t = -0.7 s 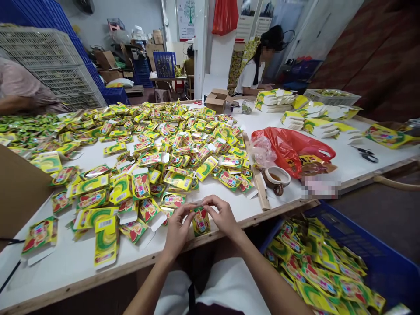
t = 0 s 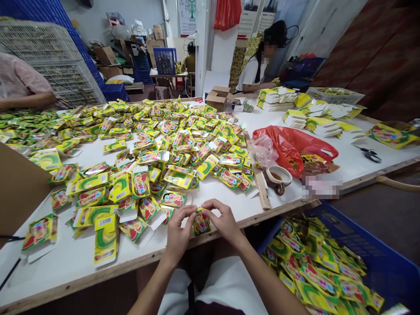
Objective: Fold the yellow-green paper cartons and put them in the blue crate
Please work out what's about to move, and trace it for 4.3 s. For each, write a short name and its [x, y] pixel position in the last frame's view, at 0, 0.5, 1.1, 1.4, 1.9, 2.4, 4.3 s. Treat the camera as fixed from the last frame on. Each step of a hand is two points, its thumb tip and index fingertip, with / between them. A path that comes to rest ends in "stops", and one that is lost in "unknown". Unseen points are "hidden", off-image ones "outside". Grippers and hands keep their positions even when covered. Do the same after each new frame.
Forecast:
yellow-green paper carton: [175, 199] [173, 195] [197, 205] [200, 209] [199, 218] [196, 221] hidden
left hand: [195, 214]/[198, 210] [175, 206]/[184, 193] [199, 212]/[194, 195] [203, 216]/[194, 199] [196, 218]/[194, 203] [191, 215]/[194, 208] [149, 221]/[168, 206]
right hand: [203, 209]/[200, 209] [287, 226]/[285, 223] [205, 210]/[206, 204] [206, 211]/[210, 201] [208, 212]/[205, 207] [201, 208]/[197, 206] unknown

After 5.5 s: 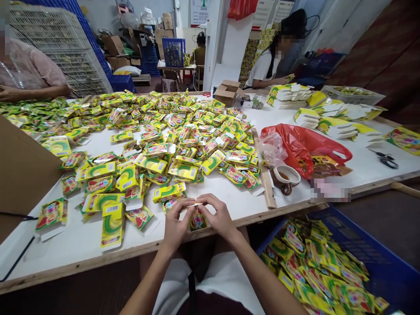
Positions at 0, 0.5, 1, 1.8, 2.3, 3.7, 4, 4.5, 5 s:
yellow-green paper carton: [198, 217] [197, 216] [242, 218] hidden hidden hidden hidden hidden hidden
yellow-green paper carton: [169, 192] [169, 192] [170, 190] [199, 216] [200, 217] hidden hidden hidden hidden
yellow-green paper carton: [170, 205] [170, 205] [170, 205] [170, 205] [170, 205] [210, 211] [207, 216] [224, 217] [218, 214]
left hand: [193, 208]/[195, 205] [194, 205]/[195, 204] [179, 203]/[177, 191] [192, 210]/[194, 203] [196, 205]/[198, 204] [202, 209]/[193, 196] [197, 207]/[201, 205] [206, 206]/[203, 199] [202, 203]/[201, 199]
right hand: [201, 205]/[196, 202] [200, 201]/[198, 203] [243, 207]/[238, 207] [206, 206]/[203, 202] [203, 202]/[200, 203] [212, 209]/[212, 201] [206, 205]/[202, 202] [204, 203]/[205, 201] [206, 198]/[205, 199]

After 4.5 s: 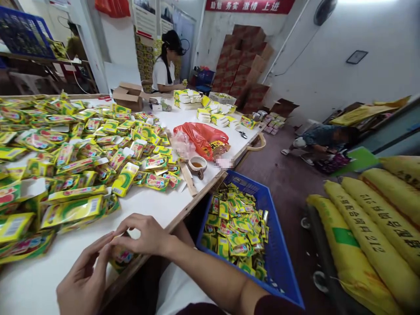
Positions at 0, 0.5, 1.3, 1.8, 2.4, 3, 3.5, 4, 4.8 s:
yellow-green paper carton: [72, 211] [72, 211] [73, 216] [70, 270] [107, 265] [102, 273] [101, 272] hidden hidden
yellow-green paper carton: hidden hidden hidden [76, 221] [76, 221] [76, 221] [76, 221] [87, 222] [95, 272]
left hand: [112, 246]/[111, 238] [108, 245]/[109, 239] [92, 222]/[88, 201] [74, 268]/[68, 262] [98, 263]/[94, 248] [91, 261]/[95, 253] [89, 261]/[98, 251] [68, 233]/[70, 235] [90, 265]/[91, 252]
right hand: [112, 242]/[113, 239] [113, 235]/[113, 237] [206, 218]/[206, 216] [103, 252]/[117, 231] [116, 244]/[113, 235] [98, 252]/[94, 254] [105, 250]/[100, 253] [179, 215]/[178, 217] [104, 245]/[97, 246]

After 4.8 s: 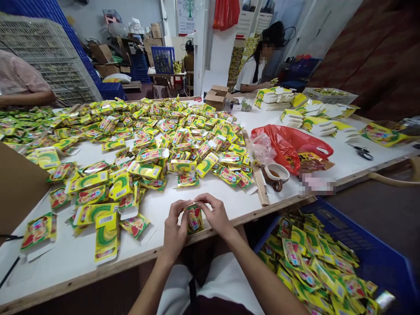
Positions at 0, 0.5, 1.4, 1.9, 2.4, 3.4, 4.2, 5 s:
yellow-green paper carton: [188, 180] [188, 180] [189, 182] [193, 219] [200, 216] [201, 218] [272, 244] hidden
yellow-green paper carton: hidden hidden hidden hidden hidden [191, 184] [191, 184] [195, 217]
left hand: [189, 212]/[189, 204] [189, 208]/[191, 205] [184, 187]/[183, 187] [184, 208]/[182, 204] [195, 208]/[193, 199] [197, 209]/[198, 206] [184, 192]/[180, 187] [192, 207]/[191, 205]
right hand: [197, 204]/[194, 202] [194, 205]/[192, 204] [262, 214]/[258, 213] [196, 207]/[197, 198] [204, 201]/[201, 204] [202, 204]/[199, 204] [255, 214]/[254, 216] [200, 207]/[198, 202]

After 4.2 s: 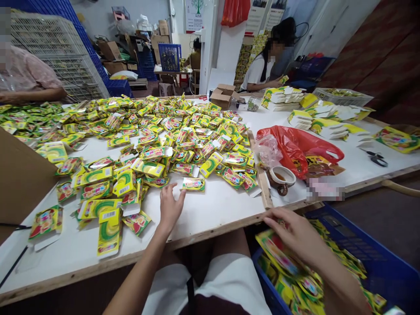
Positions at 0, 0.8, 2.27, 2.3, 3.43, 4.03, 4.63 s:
yellow-green paper carton: [193, 184] [197, 218] hidden hidden hidden hidden hidden
yellow-green paper carton: [138, 222] [138, 222] [136, 227] [135, 227] [194, 222] [194, 223] hidden
yellow-green paper carton: [110, 232] [110, 232] [110, 232] [110, 232] [110, 232] [110, 232] [117, 227]
left hand: [186, 192]/[182, 186] [193, 208]/[193, 205] [131, 233]/[152, 219] [129, 234]/[151, 219] [189, 210]/[192, 207] [189, 212]/[191, 209] [127, 231]/[104, 223]
right hand: [258, 219]/[257, 220] [202, 209]/[199, 203] [299, 223]/[292, 217] [297, 224]/[289, 217] [198, 208]/[194, 205] [197, 208]/[194, 209] [302, 217]/[303, 217]

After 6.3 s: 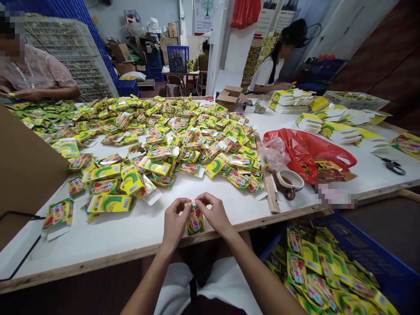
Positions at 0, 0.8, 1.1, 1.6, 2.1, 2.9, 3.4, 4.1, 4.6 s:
yellow-green paper carton: [131, 179] [131, 180] [160, 196] [200, 212] [196, 218] [196, 221] hidden hidden hidden
yellow-green paper carton: hidden hidden hidden [199, 186] [199, 186] [199, 186] [202, 183] [200, 219] [198, 220]
left hand: [192, 205]/[192, 204] [143, 183]/[122, 176] [149, 201]/[155, 198] [197, 212]/[193, 198] [195, 209]/[191, 199] [194, 210]/[195, 207] [204, 191]/[205, 182] [196, 208]/[198, 204] [196, 206]/[197, 205]
right hand: [198, 202]/[196, 203] [310, 226]/[307, 223] [226, 214]/[222, 210] [208, 210]/[207, 197] [200, 204]/[198, 197] [198, 206]/[195, 207] [275, 231]/[271, 228] [205, 203]/[202, 204] [200, 203]/[197, 205]

